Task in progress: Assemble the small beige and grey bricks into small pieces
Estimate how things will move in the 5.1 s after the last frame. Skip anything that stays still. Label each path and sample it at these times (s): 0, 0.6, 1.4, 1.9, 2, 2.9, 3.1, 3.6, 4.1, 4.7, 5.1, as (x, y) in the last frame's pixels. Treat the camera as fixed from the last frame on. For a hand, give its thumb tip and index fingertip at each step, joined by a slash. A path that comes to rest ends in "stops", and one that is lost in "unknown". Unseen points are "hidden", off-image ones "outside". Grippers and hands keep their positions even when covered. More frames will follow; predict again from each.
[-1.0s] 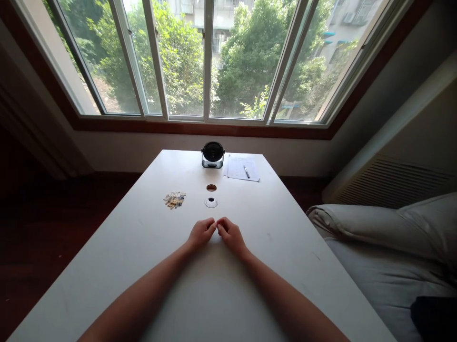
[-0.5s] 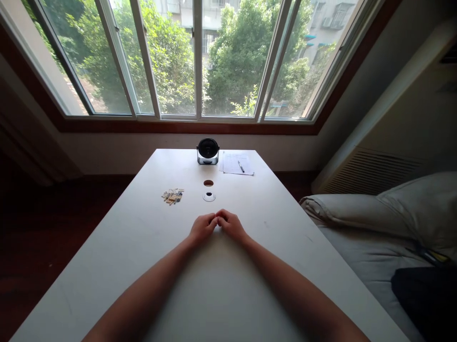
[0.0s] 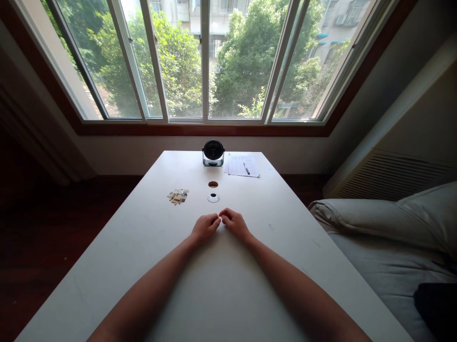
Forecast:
left hand: (219, 219)/(217, 227) (212, 215)/(211, 220) (206, 217)/(206, 209) unknown
right hand: (224, 217)/(220, 218) (221, 219)/(217, 221) (223, 217)/(221, 211) (217, 224)/(220, 206) unknown

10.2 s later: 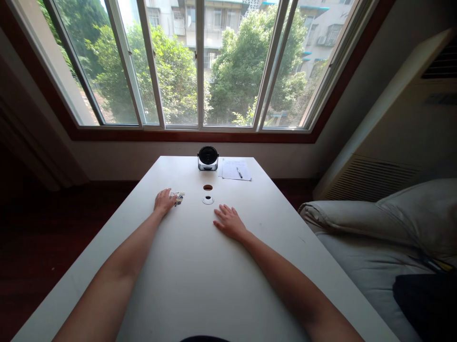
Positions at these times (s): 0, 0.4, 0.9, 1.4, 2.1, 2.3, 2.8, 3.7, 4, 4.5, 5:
pile of small beige and grey bricks: (176, 198) (179, 196) (184, 200) (193, 212) (200, 212) (198, 215) (196, 215) (198, 216) (197, 218) stops
left hand: (176, 196)/(172, 190) (182, 196)/(180, 190) (188, 202)/(189, 197) (197, 210)/(198, 207) (199, 214)/(201, 208) (194, 210)/(199, 208) (192, 209)/(194, 210) (197, 214)/(199, 213) (196, 214)/(198, 214) (201, 217)/(202, 217) (200, 216)/(200, 217)

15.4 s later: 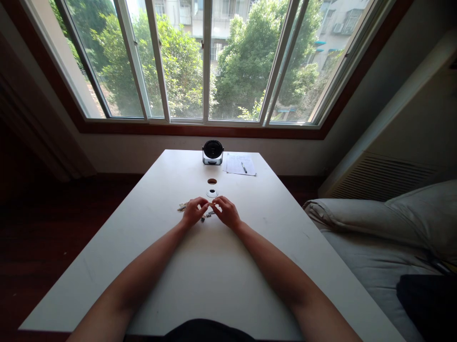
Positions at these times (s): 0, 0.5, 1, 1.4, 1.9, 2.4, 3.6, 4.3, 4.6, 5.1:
small beige brick piece: (211, 203) (218, 198) (226, 197) (225, 193) (226, 191) (225, 186) stops
left hand: (208, 204)/(209, 206) (204, 202)/(206, 203) (190, 197)/(191, 199) (187, 199)/(188, 199) (189, 200)/(189, 200) (192, 202)/(192, 200) (190, 203)/(191, 202) (193, 203)/(193, 202) stops
right hand: (213, 206)/(212, 205) (221, 199)/(220, 197) (228, 196)/(229, 196) (226, 191)/(227, 194) (229, 190)/(228, 191) (227, 192)/(226, 187) (227, 192)/(227, 190) (227, 192)/(227, 187) stops

